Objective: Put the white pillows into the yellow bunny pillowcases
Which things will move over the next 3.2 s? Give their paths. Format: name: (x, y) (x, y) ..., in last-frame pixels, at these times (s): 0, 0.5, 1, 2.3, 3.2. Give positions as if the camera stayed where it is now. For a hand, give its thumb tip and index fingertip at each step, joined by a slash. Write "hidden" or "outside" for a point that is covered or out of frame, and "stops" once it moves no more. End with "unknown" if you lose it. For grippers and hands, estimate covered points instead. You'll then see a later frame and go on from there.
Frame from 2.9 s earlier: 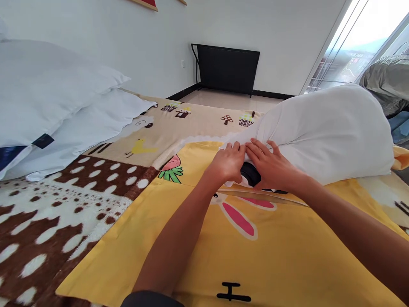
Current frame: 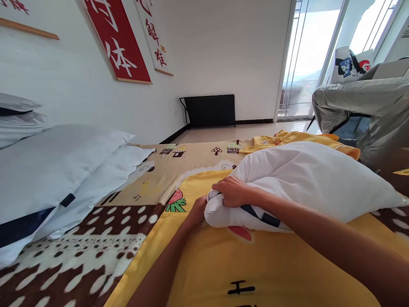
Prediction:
white pillow with navy stripe: (300, 186) (305, 183) (328, 158) (311, 169) (273, 184)
yellow bunny pillowcase: (246, 252) (253, 246) (253, 246) (253, 246) (178, 221)
left hand: (214, 204)/(212, 208) (228, 217)/(230, 219) (235, 223)/(239, 219) (232, 227)/(236, 223) (227, 242)/(230, 243)
right hand: (226, 198)/(220, 197) (253, 156)/(256, 160) (308, 114)/(326, 118) (295, 115)/(289, 116) (219, 192)/(208, 185)

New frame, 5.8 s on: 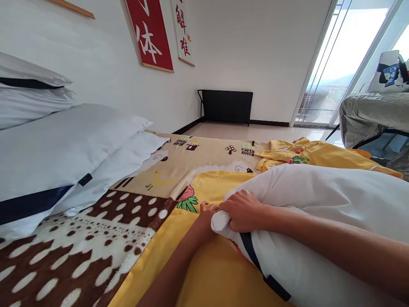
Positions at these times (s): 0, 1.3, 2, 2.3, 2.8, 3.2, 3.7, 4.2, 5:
white pillow with navy stripe: (320, 217) (328, 217) (334, 218) (330, 215) (326, 214) (332, 217) (339, 222) (338, 221) (342, 221)
yellow bunny pillowcase: (214, 264) (213, 185) (177, 237) (206, 255) (209, 257) (208, 260) (200, 261) (179, 232) (208, 264)
left hand: (217, 219)/(223, 222) (220, 197)/(220, 198) (212, 202)/(215, 200) (213, 213)/(216, 209) (214, 213)/(218, 214) (217, 218)/(223, 204) (215, 211)/(222, 198) (215, 209)/(222, 198) (209, 216)/(221, 206)
right hand: (233, 220)/(230, 216) (211, 281)/(216, 280) (227, 258)/(226, 241) (231, 218)/(228, 214) (233, 220)/(229, 216) (234, 234)/(228, 227) (233, 251)/(229, 238) (235, 273)/(230, 255) (247, 248)/(241, 239)

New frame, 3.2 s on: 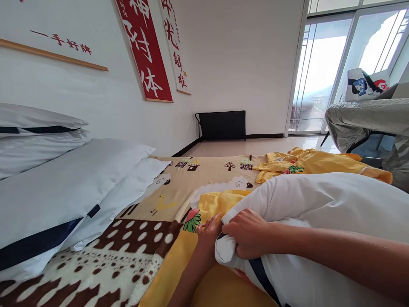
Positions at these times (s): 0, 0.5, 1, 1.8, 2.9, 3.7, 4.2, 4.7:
white pillow with navy stripe: (323, 220) (329, 224) (327, 223) (328, 222) (322, 218) (385, 211) outside (334, 236)
yellow bunny pillowcase: (217, 281) (210, 284) (187, 254) (218, 285) (220, 280) (257, 254) (269, 243) hidden
left hand: (223, 235)/(228, 220) (220, 229)/(226, 215) (220, 227)/(226, 215) (215, 234)/(225, 223) (215, 237)/(228, 226) (212, 245)/(225, 231) (231, 215)/(238, 206) unknown
right hand: (238, 247)/(233, 241) (240, 264)/(235, 252) (242, 284)/(237, 268) (251, 258)/(246, 251) (246, 246)/(241, 243) unknown

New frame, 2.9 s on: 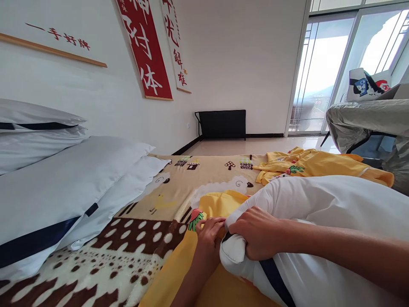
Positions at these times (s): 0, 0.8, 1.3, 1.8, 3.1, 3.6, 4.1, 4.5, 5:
white pillow with navy stripe: (326, 220) (395, 215) outside (339, 239) (338, 226) (335, 237) (345, 237) (358, 240) (334, 243)
yellow bunny pillowcase: (220, 281) (257, 255) (270, 244) hidden (212, 228) (211, 232) (211, 222) (215, 213) (214, 215)
left hand: (215, 237)/(228, 226) (212, 245)/(225, 231) (231, 215)/(239, 206) unknown

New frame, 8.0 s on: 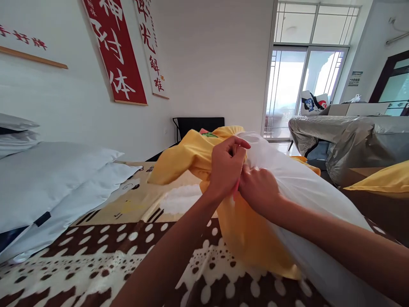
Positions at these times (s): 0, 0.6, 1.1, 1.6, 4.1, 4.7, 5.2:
white pillow with navy stripe: (310, 209) (286, 227) (280, 228) (296, 217) (305, 216) (288, 214) (290, 216)
yellow bunny pillowcase: (227, 200) (182, 216) (179, 213) (193, 211) hidden (207, 215) (204, 212)
left hand: (240, 151)/(246, 151) (192, 210)/(192, 196) (199, 238)/(197, 240) (236, 252)/(222, 269) unknown
right hand: (247, 181)/(243, 184) (231, 208)/(226, 192) (258, 184)/(264, 188) (276, 158)/(281, 160) (263, 198)/(246, 187) (241, 216)/(237, 214) (240, 222)/(230, 212)

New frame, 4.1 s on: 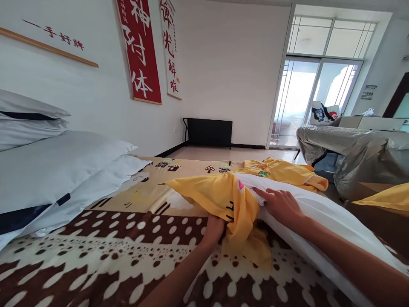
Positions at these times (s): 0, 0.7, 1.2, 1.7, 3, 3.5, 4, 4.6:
white pillow with navy stripe: (313, 222) (294, 219) (296, 221) (303, 224) (302, 215) (281, 207) (266, 202) (270, 204)
yellow bunny pillowcase: hidden (214, 211) (211, 208) (219, 203) (227, 195) (225, 194) (224, 193) (222, 194)
right hand: (270, 200)/(254, 189) (247, 216)/(242, 215) (245, 222)/(236, 211) (251, 224)/(252, 225) (251, 208)/(248, 210) (211, 189)/(211, 181) (205, 191)/(204, 191) (199, 202)/(199, 200)

